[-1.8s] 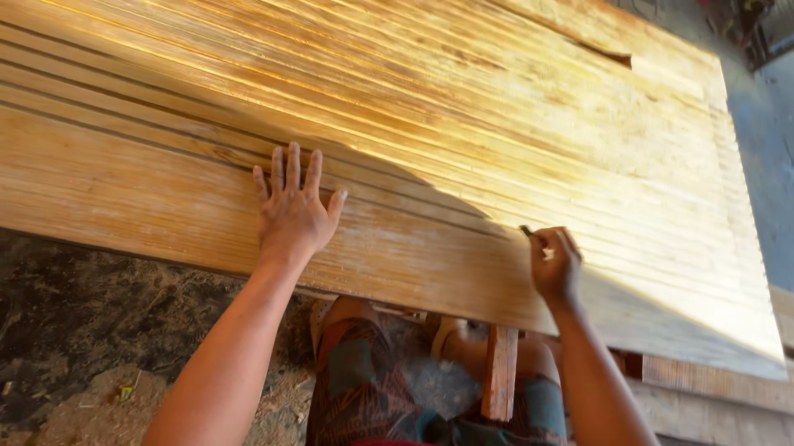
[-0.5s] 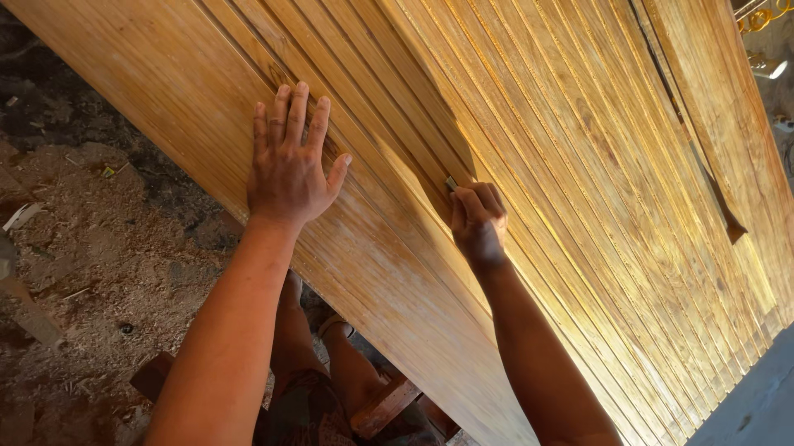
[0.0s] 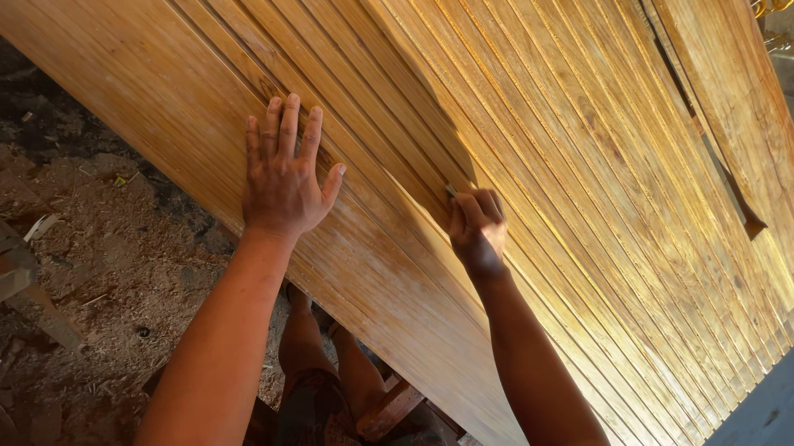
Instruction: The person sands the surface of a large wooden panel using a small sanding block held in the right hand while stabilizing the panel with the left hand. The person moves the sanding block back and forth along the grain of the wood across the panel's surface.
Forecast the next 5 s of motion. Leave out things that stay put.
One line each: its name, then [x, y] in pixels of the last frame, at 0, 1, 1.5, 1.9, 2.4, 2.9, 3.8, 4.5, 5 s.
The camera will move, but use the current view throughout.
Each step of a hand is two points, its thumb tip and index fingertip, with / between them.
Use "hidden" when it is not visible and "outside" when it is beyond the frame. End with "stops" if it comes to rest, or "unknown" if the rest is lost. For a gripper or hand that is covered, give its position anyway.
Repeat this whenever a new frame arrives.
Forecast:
small folded sandpaper piece: [452, 193] [547, 279] [484, 248] [492, 260] [470, 239] [459, 218] [485, 245] [541, 297] [529, 281]
left hand: [341, 163]/[311, 106] [358, 159]/[332, 105] [371, 155]/[346, 102] [374, 154]/[351, 99] [370, 154]/[347, 96] [370, 154]/[344, 96] [371, 150]/[346, 88] [441, 242]/[441, 180] [462, 250]/[459, 185]
right hand: [453, 192]/[452, 196] [540, 271]/[541, 273] [498, 256]/[499, 260] [497, 274]/[500, 273] [481, 254]/[483, 257] [468, 239]/[470, 242] [496, 260]/[499, 261] [548, 307]/[549, 309] [536, 302]/[540, 300]

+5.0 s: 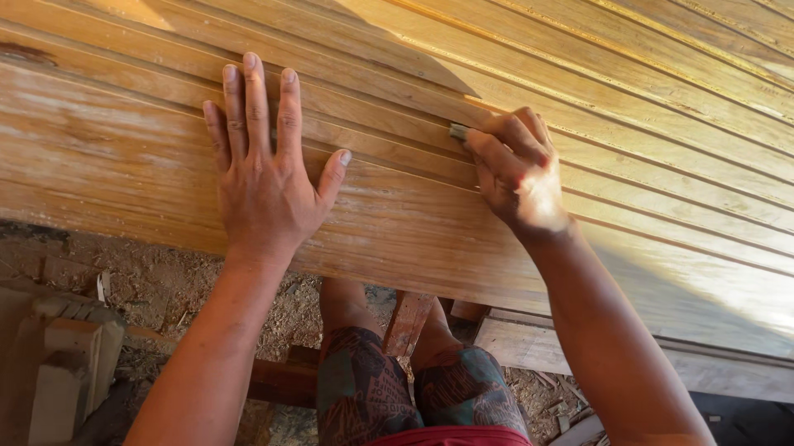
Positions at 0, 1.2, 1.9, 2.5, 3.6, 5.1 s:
small folded sandpaper piece: [459, 131] [418, 115] [466, 131] [475, 128] [601, 148] [583, 155]
left hand: [345, 148]/[281, 71] [345, 148]/[287, 65] [342, 143]/[281, 66] [412, 171]/[368, 73] [421, 169]/[382, 87] [455, 184]/[413, 96]
right hand: [485, 151]/[482, 146] [443, 135]/[439, 132] [482, 141]/[478, 138] [519, 148]/[511, 141] [604, 149]/[604, 143] [578, 149]/[577, 152]

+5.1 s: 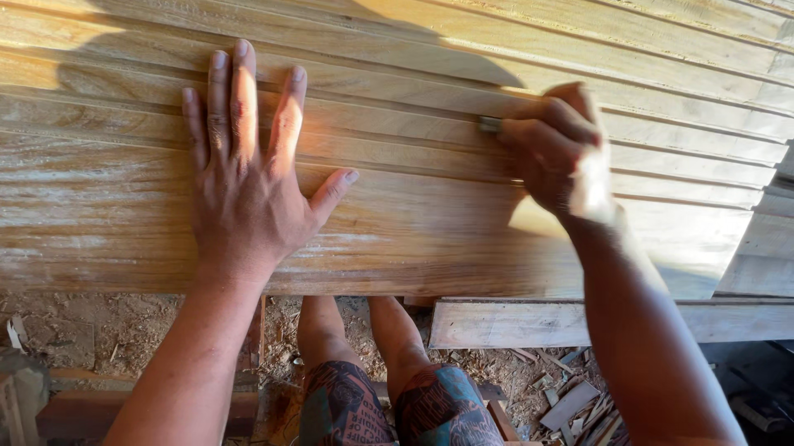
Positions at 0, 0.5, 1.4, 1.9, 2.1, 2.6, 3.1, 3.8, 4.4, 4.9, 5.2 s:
small folded sandpaper piece: [490, 125] [473, 118] [490, 117] [559, 113] [459, 104] [445, 97] [470, 95] [486, 100] [419, 100] [526, 121] [564, 123]
left hand: [358, 173]/[290, 74] [348, 171]/[282, 68] [343, 166]/[280, 61] [344, 165]/[275, 64] [343, 161]/[276, 62] [339, 160]/[274, 62] [341, 156]/[274, 57] [338, 158]/[274, 57] [340, 155]/[268, 49] [467, 213]/[434, 115] [464, 207]/[432, 114]
right hand: [485, 119]/[483, 123] [468, 114]/[472, 125] [499, 119]/[504, 129] [541, 99]/[552, 119] [501, 107]/[503, 120] [484, 110]/[486, 114] [498, 89]/[502, 105] [490, 96]/[492, 112] [463, 131]/[462, 127] [548, 124]/[544, 129] [562, 119]/[563, 128]

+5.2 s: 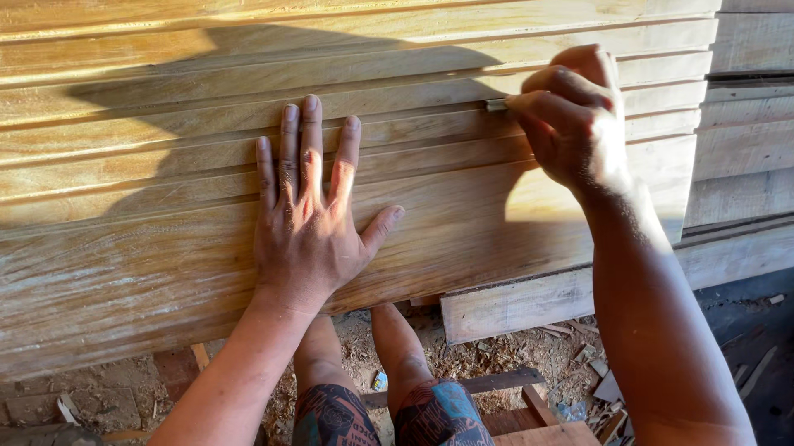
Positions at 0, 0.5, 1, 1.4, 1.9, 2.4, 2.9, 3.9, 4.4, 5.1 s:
small folded sandpaper piece: [498, 105] [457, 113] [405, 120] [460, 109] [719, 158] [534, 297] [556, 146] [534, 114] [548, 126] [567, 126]
left hand: [403, 210]/[349, 119] [395, 194]/[309, 112] [395, 183]/[315, 106] [392, 176]/[321, 99] [372, 174]/[336, 106] [546, 285]/[554, 274] [556, 144]/[553, 145] [530, 111]/[534, 109] [544, 128]/[548, 129] [568, 119]/[570, 123]
right hand: [495, 101]/[496, 111] [446, 112]/[445, 111] [427, 140]/[422, 123] [456, 125]/[456, 123] [707, 167]/[715, 171] [531, 302]/[525, 294] [635, 175]/[629, 174] [621, 146]/[647, 142] [618, 150]/[642, 148] [632, 146]/[656, 143]

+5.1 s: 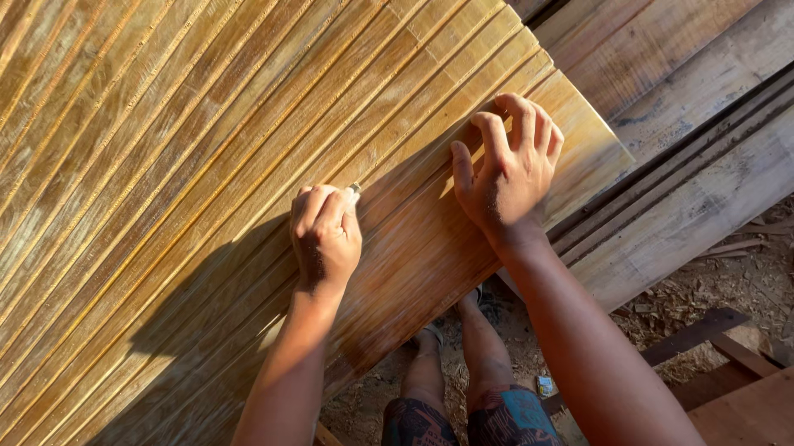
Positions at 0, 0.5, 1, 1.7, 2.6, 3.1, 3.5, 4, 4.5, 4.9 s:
small folded sandpaper piece: [355, 188] [416, 193] [411, 235] [339, 112] [330, 119] [328, 120] [323, 127] [319, 132] [314, 129] [303, 143]
left hand: [352, 182]/[354, 185] [412, 191]/[412, 188] [408, 233]/[401, 222] [300, 198]/[261, 171] [232, 210]/[170, 186] [235, 209]/[177, 189] [236, 206]/[177, 186] [237, 211]/[177, 189] [240, 206]/[178, 189] [240, 204]/[177, 188]
right hand: [457, 137]/[478, 117] [428, 189]/[428, 184] [417, 223]/[411, 234] [354, 96]/[335, 103] [342, 113]/[321, 118] [347, 108]/[335, 119] [350, 109]/[330, 117] [324, 122]/[307, 130] [333, 120]/[310, 129] [323, 122]/[301, 131]

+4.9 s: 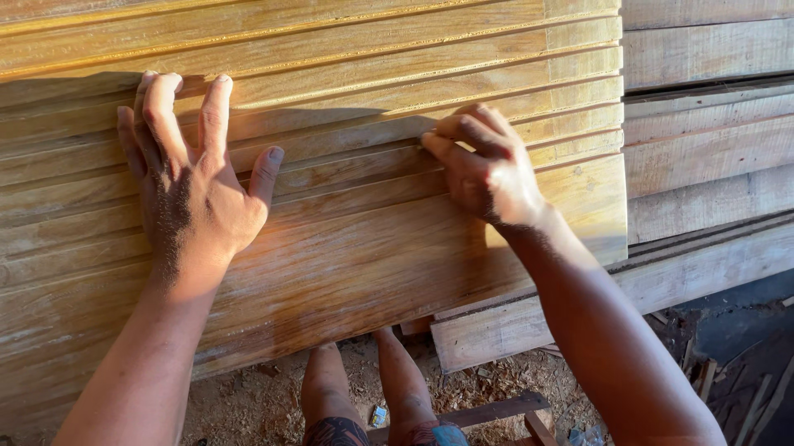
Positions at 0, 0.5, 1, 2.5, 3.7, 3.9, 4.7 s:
small folded sandpaper piece: [423, 144] [438, 141] [440, 132] [506, 118] [487, 124] [503, 129] [459, 220]
left hand: [280, 152]/[220, 84] [282, 151]/[224, 80] [282, 147]/[224, 76] [290, 142]/[246, 87] [276, 145]/[236, 85] [275, 156]/[236, 92] [456, 233]/[462, 214]
right hand: [456, 140]/[438, 135] [461, 143]/[441, 137] [441, 136]/[422, 125] [526, 119]/[518, 115] [505, 129]/[491, 118] [504, 134]/[496, 120] [457, 236]/[461, 224]

